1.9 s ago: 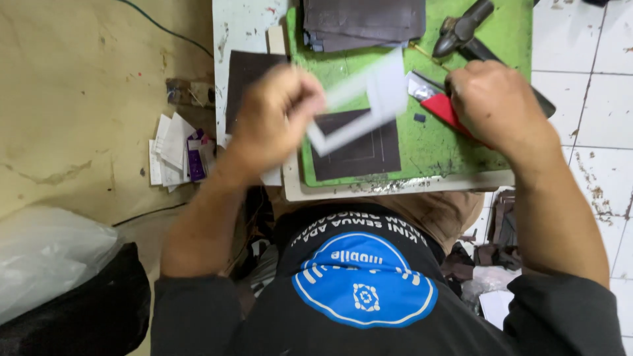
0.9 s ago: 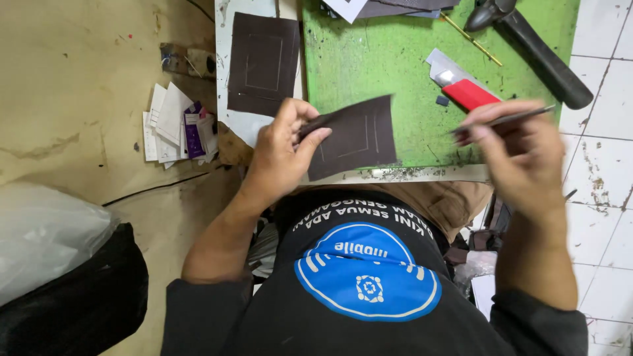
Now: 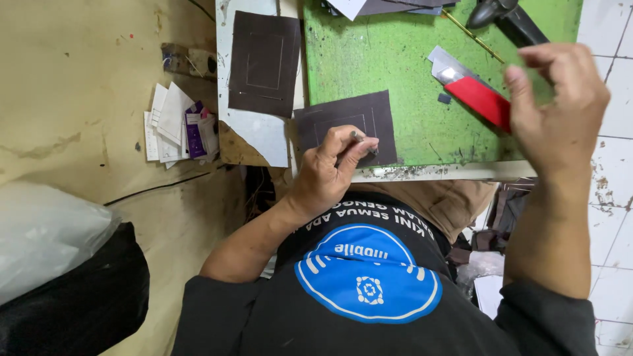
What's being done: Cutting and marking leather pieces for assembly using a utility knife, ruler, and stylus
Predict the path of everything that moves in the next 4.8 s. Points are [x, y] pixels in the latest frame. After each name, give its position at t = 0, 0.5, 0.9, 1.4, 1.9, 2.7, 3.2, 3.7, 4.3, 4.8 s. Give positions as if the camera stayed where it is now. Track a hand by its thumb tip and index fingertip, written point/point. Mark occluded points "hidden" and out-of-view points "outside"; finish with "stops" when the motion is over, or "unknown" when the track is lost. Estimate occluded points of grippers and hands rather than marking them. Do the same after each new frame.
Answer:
thin metal hole punch: [362, 141] [361, 140] [338, 129] [360, 142] [361, 143] [388, 156] [361, 139] [366, 145] [363, 144] [386, 158]
black-handled hammer: [520, 28] [528, 32] [530, 31] [531, 32] [531, 33] [509, 65] [469, 163] [462, 158] [462, 159] [455, 177]
left hand: [368, 151]/[363, 136] [367, 149]/[363, 137] [341, 136]/[336, 127] [366, 151]/[364, 137] [367, 152]/[367, 138] [380, 156]/[389, 145] [367, 150]/[368, 136] [371, 155]/[374, 142] [368, 152]/[373, 141] [372, 156]/[385, 147]
right hand: [515, 66]/[525, 58] [525, 50]/[538, 38] [526, 44]/[541, 35] [526, 47]/[539, 33] [526, 48]/[539, 34] [525, 90]/[511, 73] [483, 186]/[474, 166] [477, 180]/[482, 168] [475, 181]/[475, 160] [474, 202]/[466, 166]

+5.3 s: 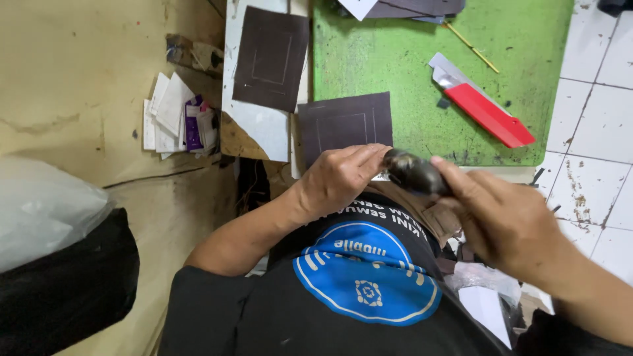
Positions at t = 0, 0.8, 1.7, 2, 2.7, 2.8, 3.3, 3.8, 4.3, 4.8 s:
dark brown marked leather piece: [345, 128] [358, 141] [373, 167] stops
thin metal hole punch: [374, 131] [355, 93] [375, 132] [370, 131] [370, 133] [373, 134] [394, 150] [380, 133] [367, 115] [417, 85]
black-handled hammer: [427, 180] [513, 34] [525, 47] [525, 47] [525, 47] [525, 47] [524, 38] [452, 168] [535, 78] [514, 19]
left hand: [376, 159]/[391, 149] [356, 117]/[346, 112] [394, 137]/[392, 133] [384, 139]/[383, 133] [385, 143]/[386, 132] [385, 145]/[386, 135] [395, 154]/[396, 147] [397, 151]/[406, 146] [377, 129]/[380, 129] [409, 92]/[407, 79]
right hand: [451, 206]/[441, 163] [509, 55]/[520, 28] [400, 175]/[425, 123] [501, 114]/[526, 89] [521, 61]/[547, 34] [515, 58]/[542, 35] [524, 61]/[529, 45] [476, 199]/[470, 155] [537, 108]/[550, 62] [516, 47]/[524, 21]

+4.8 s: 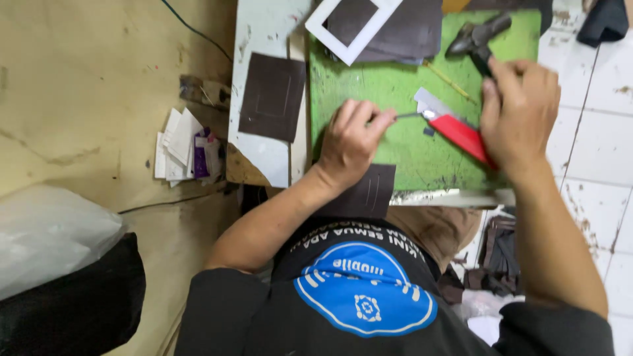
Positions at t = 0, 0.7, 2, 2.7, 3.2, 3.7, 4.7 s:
dark brown marked leather piece: [362, 193] [355, 198] [375, 152] [326, 165] [332, 159] [341, 139] [341, 139]
thin metal hole punch: [404, 116] [383, 102] stops
black-handled hammer: [484, 59] [491, 76] stops
red utility knife: [459, 135] [456, 130] [495, 150] [465, 184] [409, 208] [393, 203] [389, 203]
steel ruler: [434, 103] [434, 103] [459, 131] [420, 149] [362, 159] [343, 156] [346, 154]
left hand: [396, 122]/[393, 111] [373, 182]/[349, 168] [363, 134]/[368, 127] [315, 151]/[315, 136] [359, 174]/[343, 138] [356, 178]/[344, 142] [359, 180]/[343, 143]
right hand: [489, 82]/[493, 60] [449, 140]/[467, 119] [484, 162]/[495, 170] [440, 193]/[443, 171] [380, 208]/[387, 187] [367, 207]/[372, 190] [365, 207]/[370, 189]

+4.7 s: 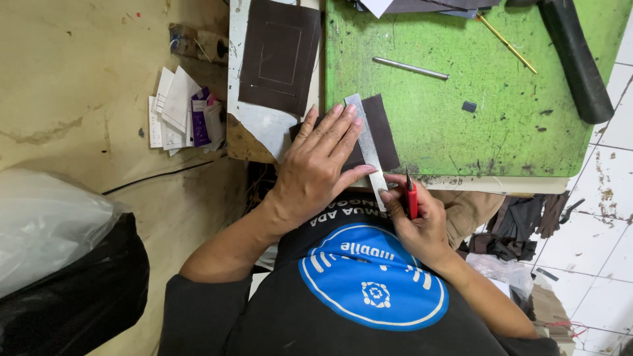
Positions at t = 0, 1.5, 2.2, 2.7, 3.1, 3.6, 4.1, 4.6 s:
dark brown marked leather piece: [358, 141] [358, 141] [358, 141] [358, 141] [358, 141] [358, 141] [358, 141] [353, 165]
red utility knife: [410, 197] [443, 188] [387, 146] [383, 141] [387, 161] [393, 182] [424, 189] [470, 167]
steel ruler: [367, 151] [371, 151] [367, 142] [366, 150] [369, 152] [368, 151] [370, 157] [435, 121]
left hand: [376, 166]/[361, 122] [379, 167]/[367, 124] [371, 165]/[366, 131] [366, 153]/[364, 129] [373, 163]/[366, 129] [375, 163]/[365, 130] [370, 162]/[357, 118] [371, 148]/[360, 140]
right hand: [381, 194]/[388, 174] [420, 206]/[442, 163] [390, 186]/[396, 145] [393, 192]/[390, 143] [395, 206]/[394, 164] [404, 232]/[401, 186] [385, 215]/[421, 176] [436, 169]/[458, 165]

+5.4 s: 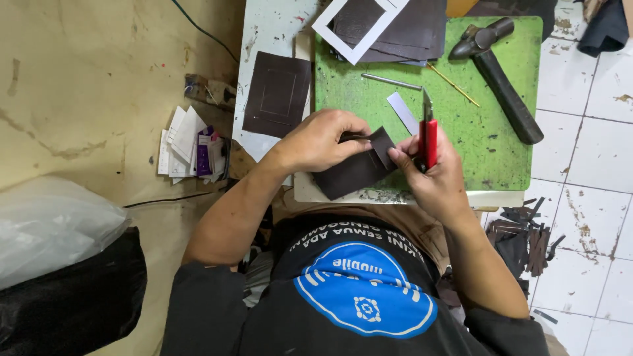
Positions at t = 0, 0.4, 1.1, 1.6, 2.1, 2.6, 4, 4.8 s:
dark brown marked leather piece: [354, 166] [360, 150] [365, 148] [366, 142] stops
red utility knife: [429, 136] [459, 168] [467, 176] [458, 189] [371, 201] [374, 197] [373, 198] [363, 175]
steel ruler: [408, 119] [417, 136] [419, 137] [414, 150] [335, 167] [335, 161] stops
left hand: [371, 145]/[372, 146] [374, 128]/[380, 113] [348, 144]/[351, 115] [336, 178]/[327, 134] [327, 166]/[318, 132] [342, 176]/[332, 137] [341, 177]/[330, 137] [340, 176]/[331, 144]
right hand: [389, 152]/[412, 154] [432, 182]/[463, 173] [442, 183]/[456, 184] [425, 201]/[428, 194] [344, 210]/[348, 200] [345, 208]/[350, 197] [343, 207]/[348, 197] [362, 209]/[373, 167]

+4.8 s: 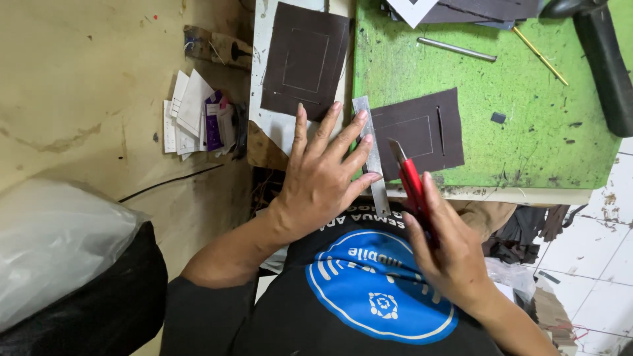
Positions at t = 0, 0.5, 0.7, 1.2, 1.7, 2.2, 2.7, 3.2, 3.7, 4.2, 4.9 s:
dark brown marked leather piece: [415, 133] [415, 133] [415, 133] [415, 133] [415, 133] [415, 133] [403, 142] [434, 214] [400, 144] [403, 137] [403, 137]
red utility knife: [411, 183] [398, 170] [397, 170] [392, 163] [394, 184] [397, 192] [507, 182] [530, 185] [533, 192] [424, 196] [422, 194]
steel ruler: [372, 156] [373, 155] [373, 156] [372, 152] [371, 154] [371, 156] [444, 130] [491, 139] [488, 146] [379, 158] [377, 159]
left hand: [379, 176]/[371, 138] [378, 173]/[372, 140] [377, 174]/[372, 141] [374, 172]/[371, 143] [375, 170]/[371, 142] [375, 173]/[370, 143] [375, 155]/[349, 115] [421, 207]/[422, 191] [376, 143]/[380, 114] [376, 165]/[366, 130] [375, 166]/[372, 133]
right hand: [406, 221]/[427, 177] [397, 208]/[408, 170] [396, 208]/[406, 171] [398, 211]/[404, 167] [400, 238]/[405, 191] [404, 241]/[406, 198] [450, 191]/[467, 190] [477, 192]/[498, 189] [477, 202]/[491, 185] [392, 208]/[400, 185] [389, 205]/[396, 185]

